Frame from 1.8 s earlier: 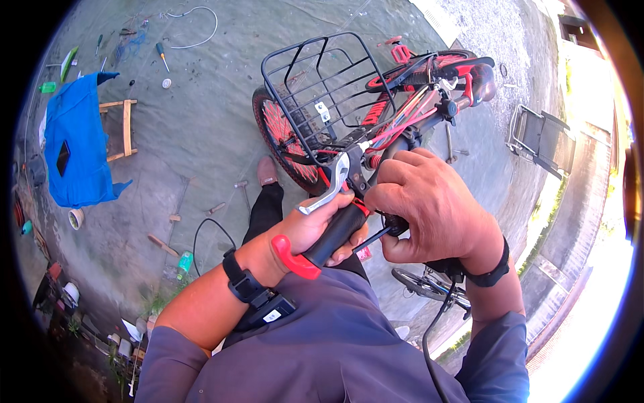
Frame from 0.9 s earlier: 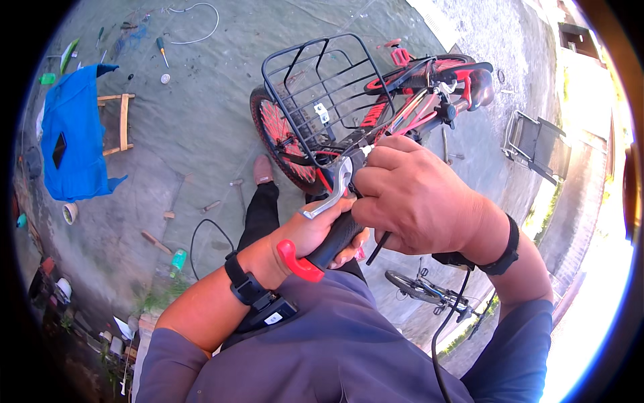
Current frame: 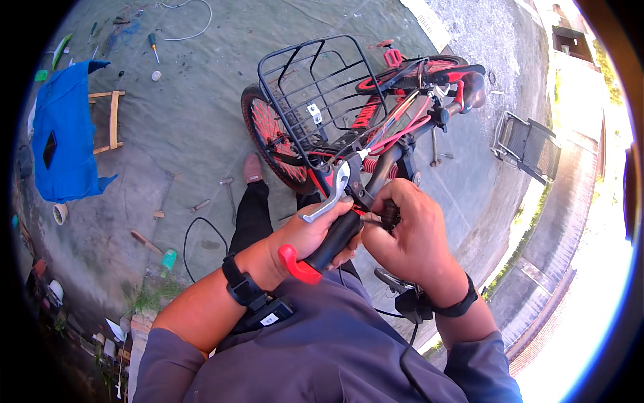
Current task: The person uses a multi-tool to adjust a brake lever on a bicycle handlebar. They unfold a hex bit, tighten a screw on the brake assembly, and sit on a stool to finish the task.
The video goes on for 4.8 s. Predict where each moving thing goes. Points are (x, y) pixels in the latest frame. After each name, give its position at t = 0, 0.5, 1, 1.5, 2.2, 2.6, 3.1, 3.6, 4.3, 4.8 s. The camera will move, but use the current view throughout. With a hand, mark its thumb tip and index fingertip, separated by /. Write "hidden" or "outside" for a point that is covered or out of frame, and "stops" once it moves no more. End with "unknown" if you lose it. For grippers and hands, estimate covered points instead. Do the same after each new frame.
black folding multi-tool: (388, 215) (388, 230) (382, 242) (371, 233) (375, 218) (376, 240) (372, 243) (368, 244) (366, 248) (354, 253)
left hand: (345, 197)/(360, 229) (346, 197)/(359, 227) (346, 197)/(357, 227) (346, 198)/(361, 222) (342, 194)/(357, 221) (342, 190)/(356, 218) (347, 195)/(358, 223) (347, 194)/(359, 219) (346, 194)/(358, 212) (345, 192)/(362, 205)
right hand: (371, 227)/(385, 213) (374, 232)/(386, 214) (367, 239)/(379, 214) (357, 232)/(376, 209) (363, 222)/(368, 210) (370, 209)/(373, 220) (379, 201)/(372, 217) (389, 215)/(381, 201) (390, 241)/(356, 225) (383, 235)/(358, 217)

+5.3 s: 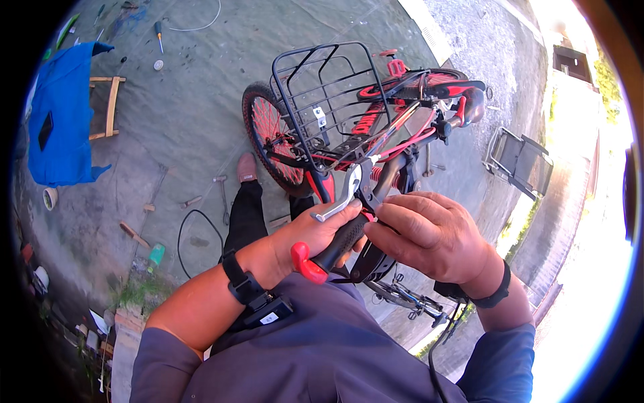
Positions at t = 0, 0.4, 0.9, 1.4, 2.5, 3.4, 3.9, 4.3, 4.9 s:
black folding multi-tool: (371, 262) (371, 262) (372, 266) (373, 281) (471, 250) (475, 236) (469, 236) (466, 236) (467, 241)
red and black bicycle with basket: (369, 131) (371, 133) (372, 131) (372, 133) (414, 161) (432, 163) (432, 164) (431, 166) (434, 169)
left hand: (353, 199)/(364, 220) (353, 199)/(362, 221) (349, 198)/(359, 219) (348, 197)/(359, 218) (290, 175)/(311, 189) (251, 180)/(271, 191) (252, 182)/(272, 192) (249, 185)/(268, 195) (248, 190)/(268, 200)
right hand: (391, 245)/(374, 229) (389, 249)/(377, 236) (391, 248)/(377, 237) (391, 265)/(371, 257) (497, 262)/(462, 205) (491, 237)/(475, 204) (486, 242)/(466, 201) (466, 246)/(468, 211) (462, 255)/(474, 212)

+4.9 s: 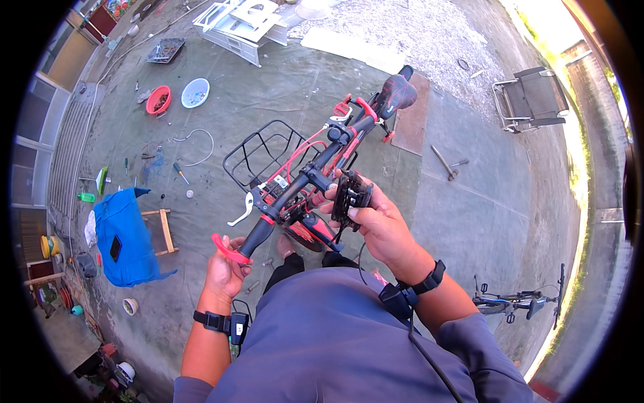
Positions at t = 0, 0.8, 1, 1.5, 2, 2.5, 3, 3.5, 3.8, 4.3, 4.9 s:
black folding multi-tool: (351, 199) (347, 203) (340, 203) (289, 208) (226, 242) (219, 239) (243, 246) (256, 263) (253, 266) (217, 282) (213, 312)
left hand: (223, 235)/(242, 241) (203, 233)/(220, 234) (180, 231)/(186, 224) (293, 243)/(274, 200) (231, 224)/(228, 209) (213, 215)/(225, 216) (222, 226)/(246, 234) (278, 264)/(253, 233) (274, 280)/(245, 233) (238, 282)/(214, 254) (228, 303)/(203, 294)
right hand: (352, 214)/(338, 174) (354, 207)/(333, 180) (344, 208)/(330, 174) (291, 237)/(298, 185) (284, 243)/(275, 212) (278, 260)/(265, 232) (272, 256)/(261, 253) (275, 224)/(261, 230) (273, 232)/(262, 237) (230, 264)/(228, 245) (218, 290)/(221, 274)

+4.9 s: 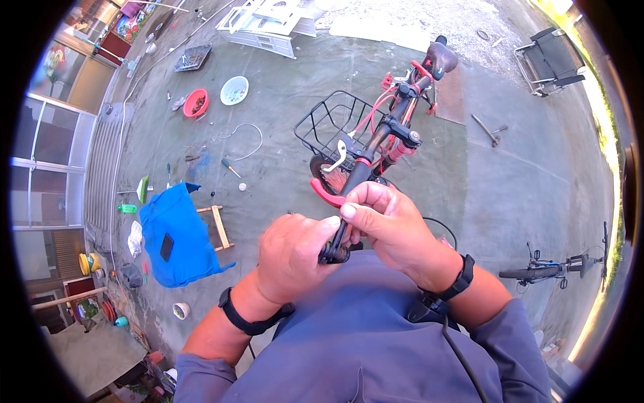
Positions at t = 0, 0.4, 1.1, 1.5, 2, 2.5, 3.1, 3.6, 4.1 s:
black folding multi-tool: (333, 249) (354, 257) (348, 219) (359, 217) (342, 211) (347, 188) (357, 217) (371, 235) (324, 209)
left hand: (343, 242)/(331, 218) (357, 246)/(359, 227) (375, 224)/(359, 195) (373, 193)/(359, 181) (337, 168)/(349, 166) (317, 154)/(339, 156) (352, 183)/(370, 178) (357, 187)/(397, 202) (342, 197)/(331, 184)
right hand: (347, 213)/(341, 201) (361, 216)/(352, 209) (421, 188)/(398, 162) (419, 187)/(396, 163) (390, 179)/(375, 169) (380, 227)/(376, 202) (384, 257)/(380, 204) (380, 242)/(363, 198) (375, 212)/(368, 190)

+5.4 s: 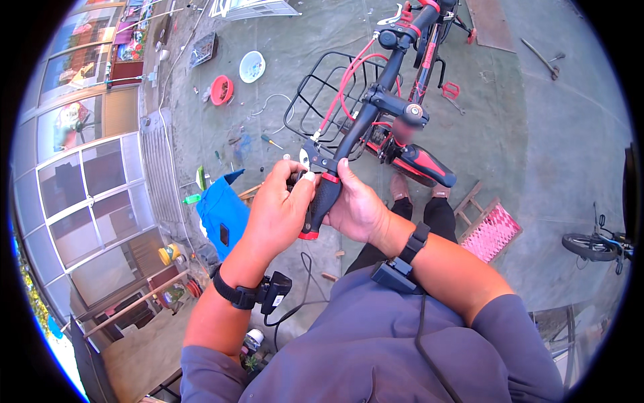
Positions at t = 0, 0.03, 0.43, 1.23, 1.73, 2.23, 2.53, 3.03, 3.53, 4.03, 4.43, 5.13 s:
black folding multi-tool: (300, 196) (300, 196) (299, 189) (306, 202) (310, 186) (312, 189) (313, 191) (291, 194) (313, 194) (314, 189) (324, 192) (327, 207)
red and black bicycle with basket: (381, 102) (381, 101) (381, 99) (386, 95) (389, 95) (391, 95) (391, 94) (389, 93) (389, 88) stops
left hand: (311, 179)/(307, 175) (310, 180)/(307, 176) (311, 180)/(308, 176) (314, 177)/(310, 177) (325, 186)/(309, 173) (317, 200)/(311, 178) (313, 206)/(316, 184) (304, 189)/(297, 176) (328, 179)/(322, 172) (331, 186)/(322, 177) (335, 196)/(321, 175) (337, 189)/(322, 189)
right hand: (344, 158)/(312, 179) (344, 157)/(311, 180) (334, 158)/(313, 177) (325, 170)/(315, 180) (328, 163)/(307, 169) (331, 162)/(312, 175) (332, 162)/(312, 179) (334, 166)/(322, 180) (338, 175)/(331, 179) (346, 173)/(326, 175) stops

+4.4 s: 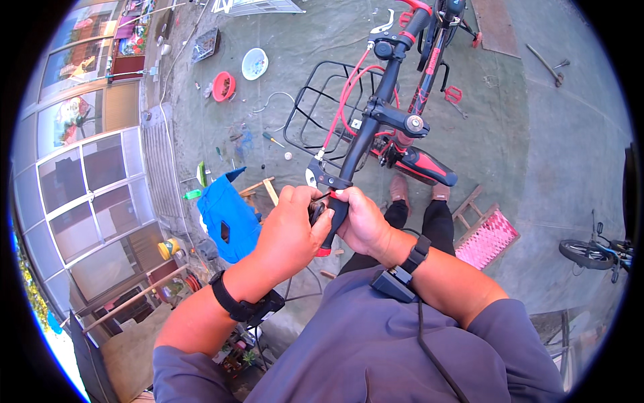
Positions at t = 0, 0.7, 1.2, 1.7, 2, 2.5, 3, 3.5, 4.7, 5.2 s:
black folding multi-tool: (317, 212) (319, 225) (318, 214) (299, 234) (305, 237) (316, 210) (320, 213) (301, 236) (307, 236) (317, 211)
left hand: (327, 215)/(314, 195) (329, 210)/(316, 206) (324, 224)/(309, 206) (325, 210)/(318, 213) (327, 210)/(316, 215) (326, 215)/(309, 212) (320, 223)/(307, 205) (324, 208)/(322, 214) (330, 204)/(320, 210) (324, 214)/(310, 205)

